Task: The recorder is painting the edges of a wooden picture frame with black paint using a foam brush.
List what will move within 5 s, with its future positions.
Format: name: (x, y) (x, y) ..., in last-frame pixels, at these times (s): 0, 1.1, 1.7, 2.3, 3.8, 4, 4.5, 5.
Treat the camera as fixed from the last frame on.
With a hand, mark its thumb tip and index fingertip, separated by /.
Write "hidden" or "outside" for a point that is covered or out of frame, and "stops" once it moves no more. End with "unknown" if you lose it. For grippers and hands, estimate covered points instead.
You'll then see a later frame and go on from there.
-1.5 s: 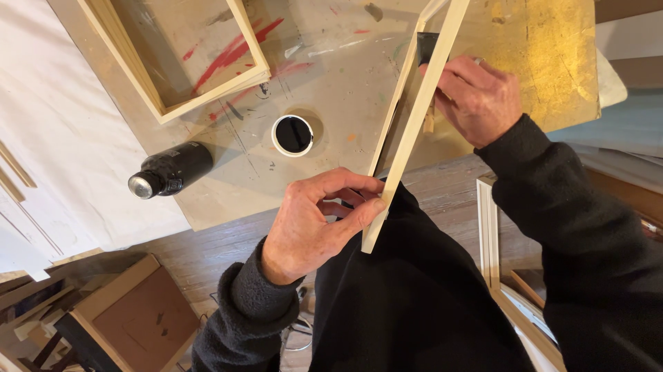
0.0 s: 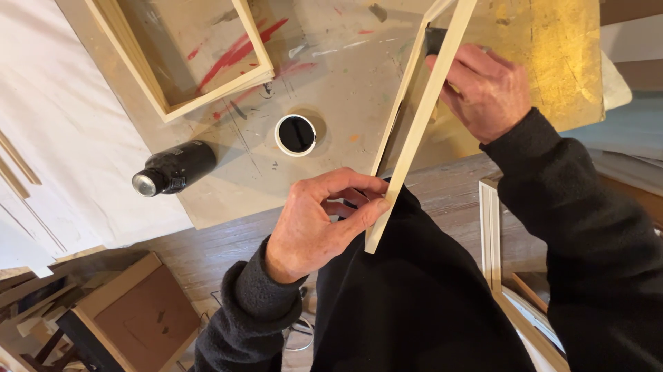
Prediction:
black foam brush with wooden handle: (439, 60) (444, 59) (460, 82) (437, 82) (431, 88) (415, 143) (419, 133) (428, 108)
right hand: (436, 83)/(433, 64) (441, 82)/(437, 65) (454, 94)/(456, 78) (440, 92)/(439, 85) (429, 108)/(428, 103) (425, 147)/(415, 138) (427, 144)/(418, 135) (431, 125)/(421, 115)

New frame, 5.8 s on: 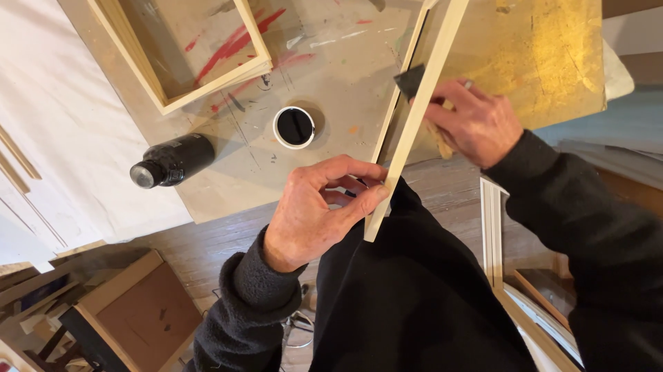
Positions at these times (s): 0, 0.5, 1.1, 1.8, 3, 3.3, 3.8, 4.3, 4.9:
light wooden picture frame: (411, 102) (408, 101) (408, 103) (406, 105) (409, 106) (413, 116) (430, 109) (449, 96) (235, 352)
black foam brush with wooden handle: (427, 104) (420, 110) (405, 167) (432, 71) (489, 62) (448, 68) (466, 65) outside (355, 104)
left hand: (379, 193)/(381, 175) (378, 192)/(380, 174) (376, 192)/(378, 175) (377, 195)/(379, 177) (382, 195)/(382, 172) (360, 200)/(359, 183) (384, 202)/(385, 192) (408, 199)/(411, 171) outside
right hand: (430, 122)/(420, 113) (427, 127)/(417, 119) (427, 166)/(405, 159) (434, 95)/(428, 84) (475, 104)/(483, 72) (422, 123)/(431, 77) (445, 113)/(457, 69) outside (349, 112)/(348, 106)

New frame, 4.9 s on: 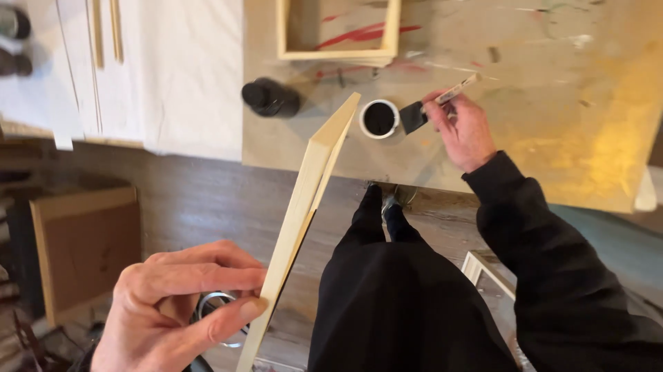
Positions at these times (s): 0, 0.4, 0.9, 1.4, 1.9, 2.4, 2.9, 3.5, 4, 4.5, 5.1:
light wooden picture frame: (300, 222) (276, 239) (273, 226) (279, 218) (283, 215) (307, 198) (478, 127) (501, 120) (509, 118) stops
black foam brush with wooden handle: (435, 103) (410, 98) (408, 102) (420, 103) (422, 110) (439, 115) (518, 157) (471, 155) (457, 166) (454, 169) (488, 137)
left hand: (255, 313)/(265, 285) (237, 314)/(244, 291) (238, 302)/(245, 283) (243, 296)/(250, 274) (246, 288)/(255, 266) (267, 272)/(282, 249) (429, 177)/(445, 153) (476, 145)/(487, 122) (484, 144)/(494, 124) stops
right hand: (428, 108)/(427, 103) (406, 99)/(407, 96) (404, 106)/(404, 101) (416, 105)/(418, 100) (418, 110)/(420, 106) (435, 119)/(435, 115) (512, 158)/(513, 152) (459, 161)/(472, 151) (450, 167)/(457, 151) (448, 173)/(453, 158) (474, 146)/(476, 135)

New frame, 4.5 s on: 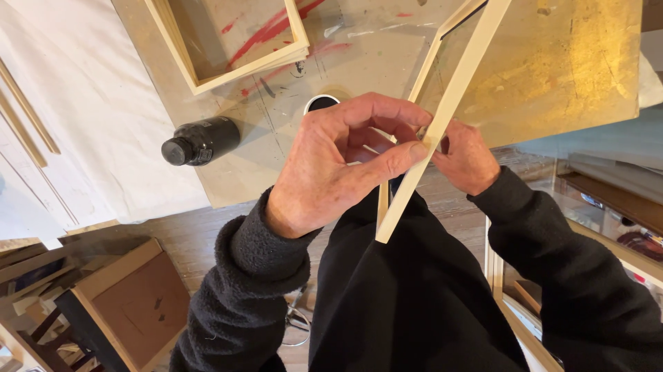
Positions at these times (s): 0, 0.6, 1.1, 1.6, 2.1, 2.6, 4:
light wooden picture frame: (435, 112) (436, 109) (434, 102) stops
black foam brush with wooden handle: (427, 143) (449, 99) (460, 78) (458, 76) (461, 73) (463, 72) (454, 85)
right hand: (422, 149)/(422, 131) (438, 114)/(437, 101) (453, 93)/(452, 81) (453, 97)/(445, 84) (447, 94)/(440, 79) (449, 96)/(440, 82) (448, 98)/(436, 84)

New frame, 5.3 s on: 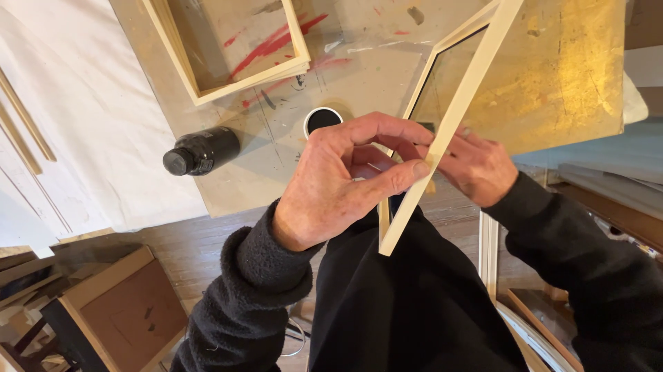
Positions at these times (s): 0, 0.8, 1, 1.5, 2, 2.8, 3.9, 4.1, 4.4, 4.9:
light wooden picture frame: (437, 119) (450, 133) (453, 130) (445, 139) (416, 213) (319, 330) (330, 308) stops
black foam brush with wooden handle: (427, 153) outside outside outside (568, 24) (363, 114) (372, 114) (372, 114) (377, 119) (394, 120)
left hand: (420, 170)/(426, 138) (430, 174)/(432, 148) (436, 176)/(436, 151) (382, 230)/(386, 216) (369, 326)/(370, 323) outside outside/(330, 371) stops
right hand: (441, 161)/(425, 145) (643, 97)/outside (552, 28)/outside (541, 21)/outside (497, 84)/outside (362, 115)/(367, 110) (367, 109)/(379, 105) (369, 109)/(381, 106) (372, 112)/(382, 109) (390, 115)/(397, 112)

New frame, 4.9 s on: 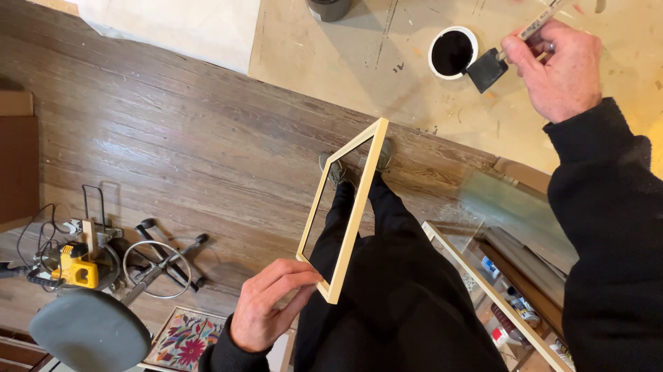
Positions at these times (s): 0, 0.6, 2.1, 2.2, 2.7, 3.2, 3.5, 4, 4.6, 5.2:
light wooden picture frame: (341, 209) (340, 201) (345, 203) (346, 204) (344, 204) (342, 204) (345, 208) (351, 223) (349, 212) (352, 215)
black foam brush with wooden handle: (508, 52) (528, 103) (439, 282) (442, 277) (439, 287) (428, 290) (456, 204) (511, 81) (493, 214) (472, 193)
left hand: (310, 290)/(313, 276) (319, 283)/(319, 274) (322, 303)/(324, 296) (322, 304)/(324, 295) (323, 304)/(322, 295) (321, 303)/(320, 296) (322, 308)/(321, 301) (317, 320)/(321, 315) (318, 310)/(319, 305) (320, 317)/(321, 310)
right hand: (513, 41)/(513, 46) (549, 86)/(537, 87) (431, 290)/(426, 277) (433, 287)/(428, 270) (435, 293)/(430, 274) (426, 291)/(417, 273) (452, 217)/(439, 192) (516, 74)/(508, 57) (502, 204)/(493, 184) (464, 210)/(456, 189)

